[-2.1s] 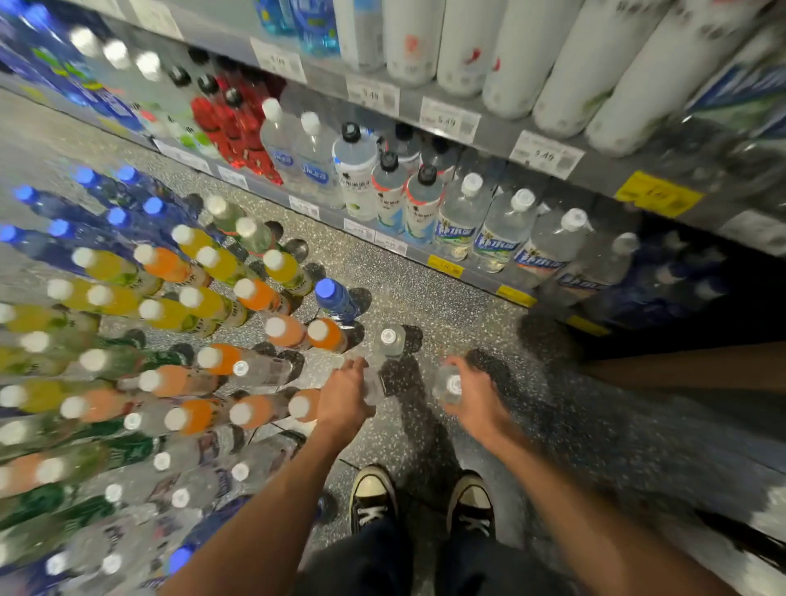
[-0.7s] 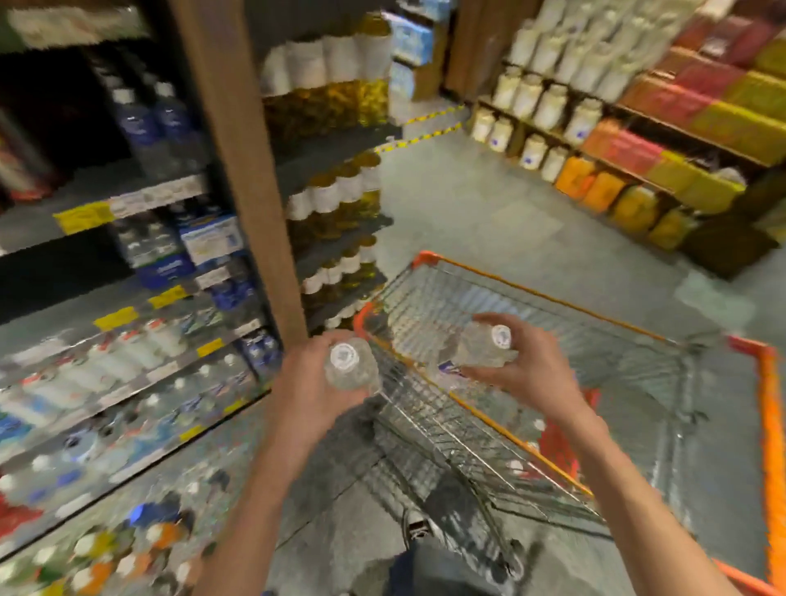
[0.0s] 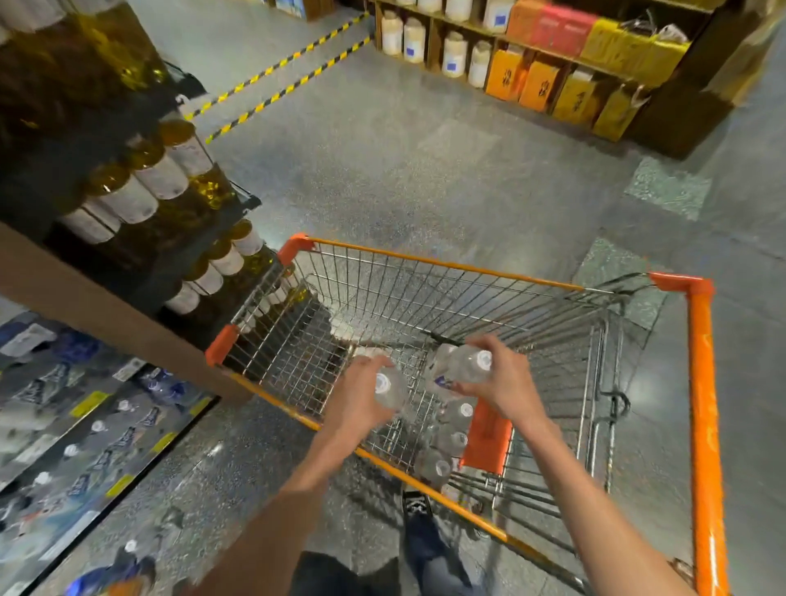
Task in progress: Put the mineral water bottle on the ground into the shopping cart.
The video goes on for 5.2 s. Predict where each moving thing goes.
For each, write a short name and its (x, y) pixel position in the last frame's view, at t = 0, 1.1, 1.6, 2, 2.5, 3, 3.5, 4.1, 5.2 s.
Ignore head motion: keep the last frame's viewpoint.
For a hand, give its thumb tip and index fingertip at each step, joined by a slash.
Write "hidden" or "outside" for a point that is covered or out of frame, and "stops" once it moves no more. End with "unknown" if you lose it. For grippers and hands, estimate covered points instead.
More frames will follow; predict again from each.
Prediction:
clear water bottle with white cap: (391, 388) (425, 413) (434, 405) stops
clear water bottle with white cap: (464, 366) (436, 384) (439, 376) stops
left hand: (402, 419)/(395, 365) (421, 421)/(422, 386) (435, 421)/(430, 399) (435, 419)/(424, 392) (417, 395)/(414, 383) (205, 519)/(200, 514) outside outside outside
right hand: (449, 392)/(467, 347) (437, 392)/(442, 378) (449, 385)/(445, 369) (444, 383)/(444, 369) (438, 381)/(441, 373) (259, 439)/(251, 433) outside outside (151, 561)/(125, 555)

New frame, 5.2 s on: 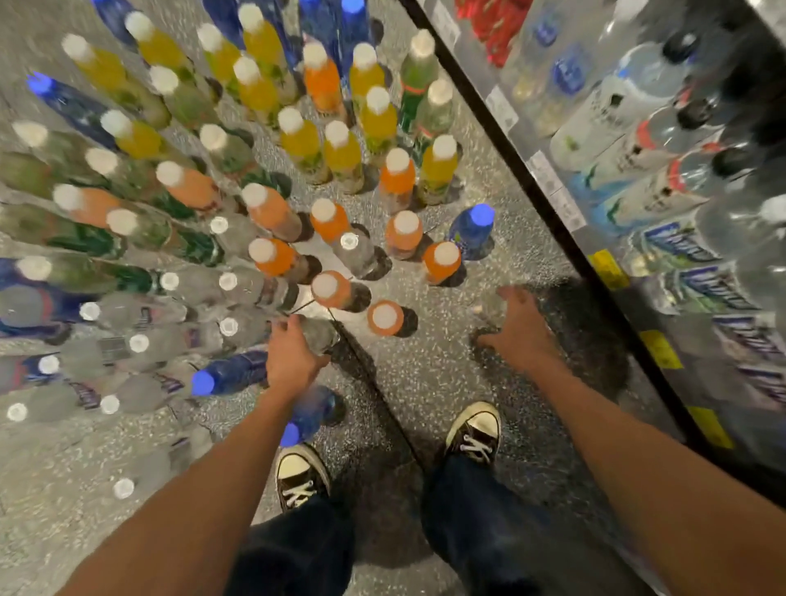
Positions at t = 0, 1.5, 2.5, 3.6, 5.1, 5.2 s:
clear water bottle with white cap: (317, 334) hidden hidden hidden outside outside

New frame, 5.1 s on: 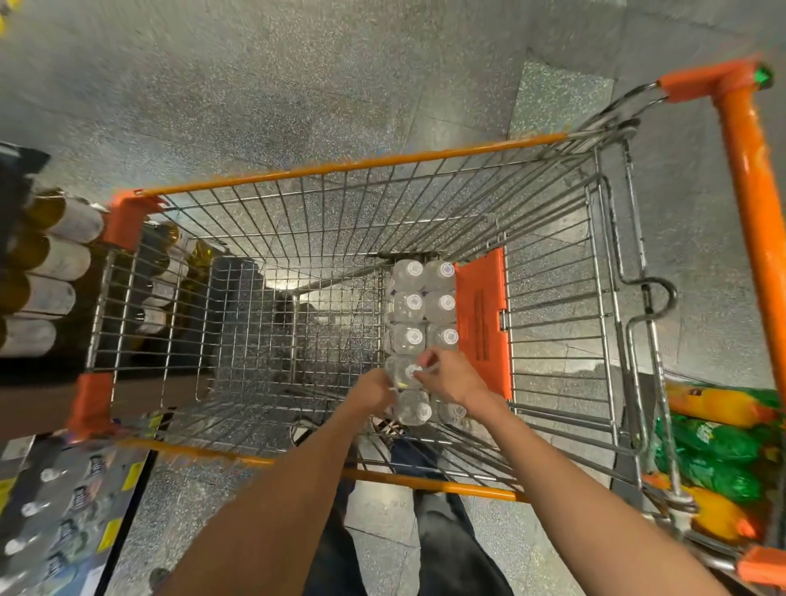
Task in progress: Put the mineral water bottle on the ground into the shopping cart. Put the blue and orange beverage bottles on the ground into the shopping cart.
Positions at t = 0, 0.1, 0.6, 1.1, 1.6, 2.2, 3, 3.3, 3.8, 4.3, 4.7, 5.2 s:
left hand: (396, 389)/(395, 389) (393, 383)/(391, 384) (227, 481)/(227, 471) outside outside outside outside outside outside outside outside outside
right hand: (416, 373)/(420, 364) (422, 369)/(424, 363) (301, 411)/(299, 395) outside outside outside outside outside outside outside outside outside

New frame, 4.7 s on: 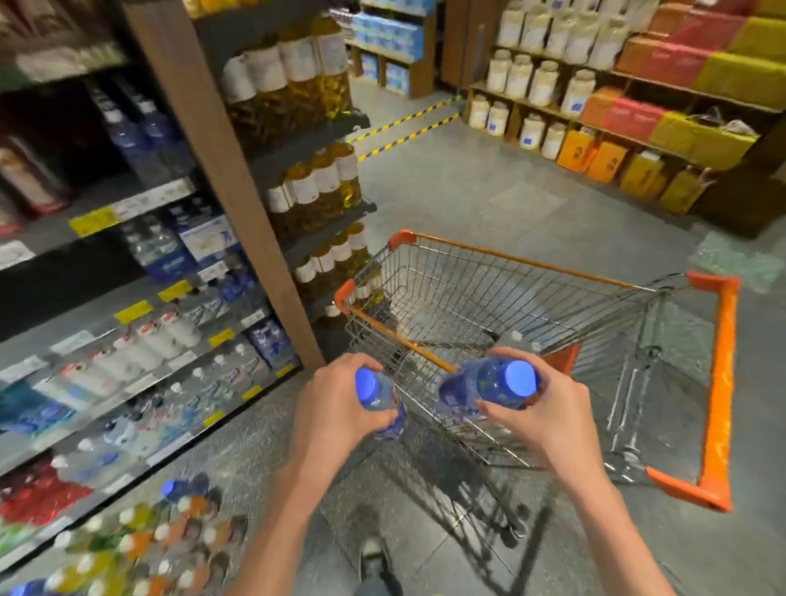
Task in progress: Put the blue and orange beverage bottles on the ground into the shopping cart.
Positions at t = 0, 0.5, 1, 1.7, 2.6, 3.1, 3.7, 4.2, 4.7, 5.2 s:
blue beverage bottle: (382, 401) (429, 286) (456, 330) (456, 384) stops
blue beverage bottle: (488, 386) (515, 323) (493, 332) (465, 377) stops
left hand: (399, 415)/(382, 375) (446, 299)/(433, 270) (460, 337)/(460, 315) (452, 381)/(458, 361) (452, 330)/(446, 332) (346, 369)/(345, 367) outside outside (120, 540)/(123, 545) (183, 518)/(162, 516)
right hand: (478, 411)/(491, 359) (499, 333)/(521, 300) (485, 330)/(502, 313) (470, 378)/(469, 357) (470, 331)/(469, 326) (378, 331)/(375, 324) (197, 500)/(191, 498) (99, 506)/(91, 504) (136, 497)/(135, 496) (175, 495)/(164, 483)

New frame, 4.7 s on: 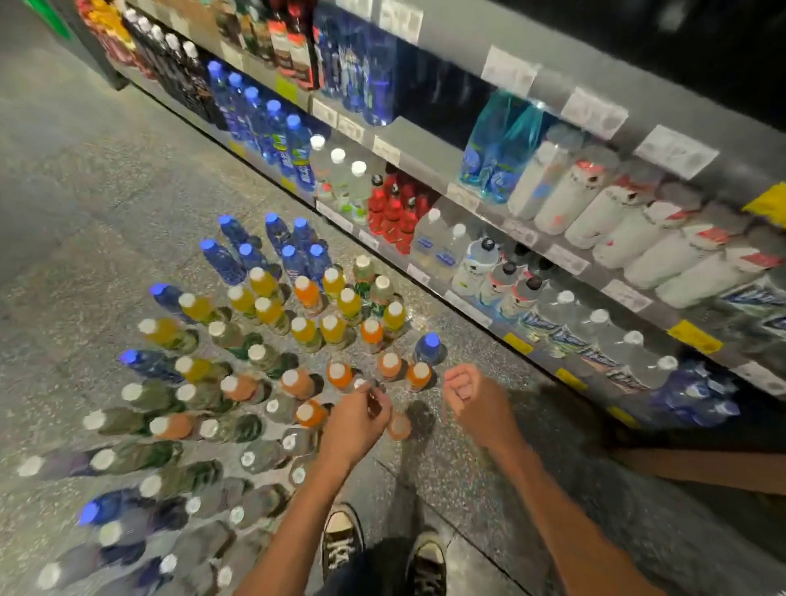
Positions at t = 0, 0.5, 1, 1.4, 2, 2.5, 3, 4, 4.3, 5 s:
blue beverage bottle: (429, 349) (428, 345) (444, 348) (514, 390) outside hidden hidden outside outside outside
orange beverage bottle: (420, 375) (420, 375) (424, 377) (441, 393) outside hidden hidden outside outside outside
left hand: (388, 400)/(383, 407) (406, 385)/(402, 357) (422, 389)/(423, 357) (453, 418)/(444, 372) unknown
right hand: (445, 390)/(446, 390) (423, 354)/(431, 333) (431, 358)/(441, 344) (501, 390)/(522, 379) unknown

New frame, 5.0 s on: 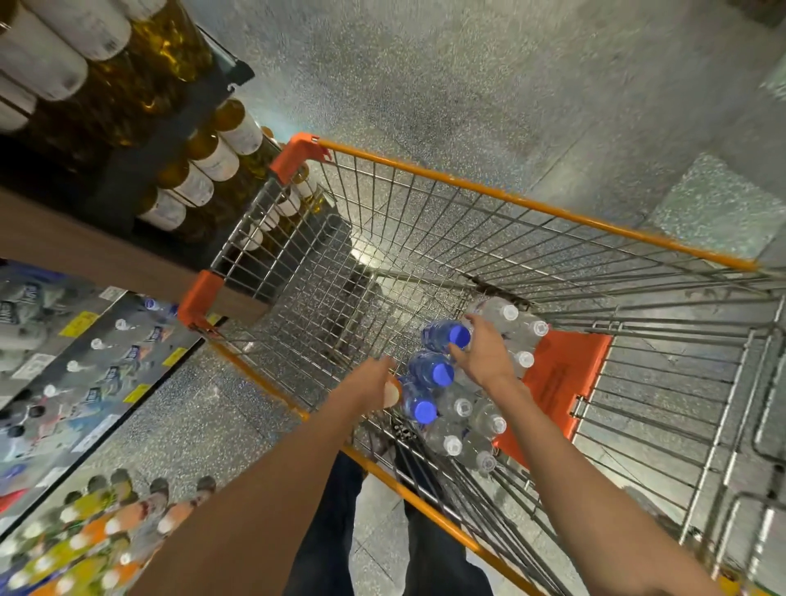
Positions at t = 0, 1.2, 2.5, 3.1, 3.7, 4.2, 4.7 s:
left hand: (381, 408)/(394, 367) outside outside outside outside outside outside
right hand: (448, 346)/(468, 317) outside outside outside outside outside outside

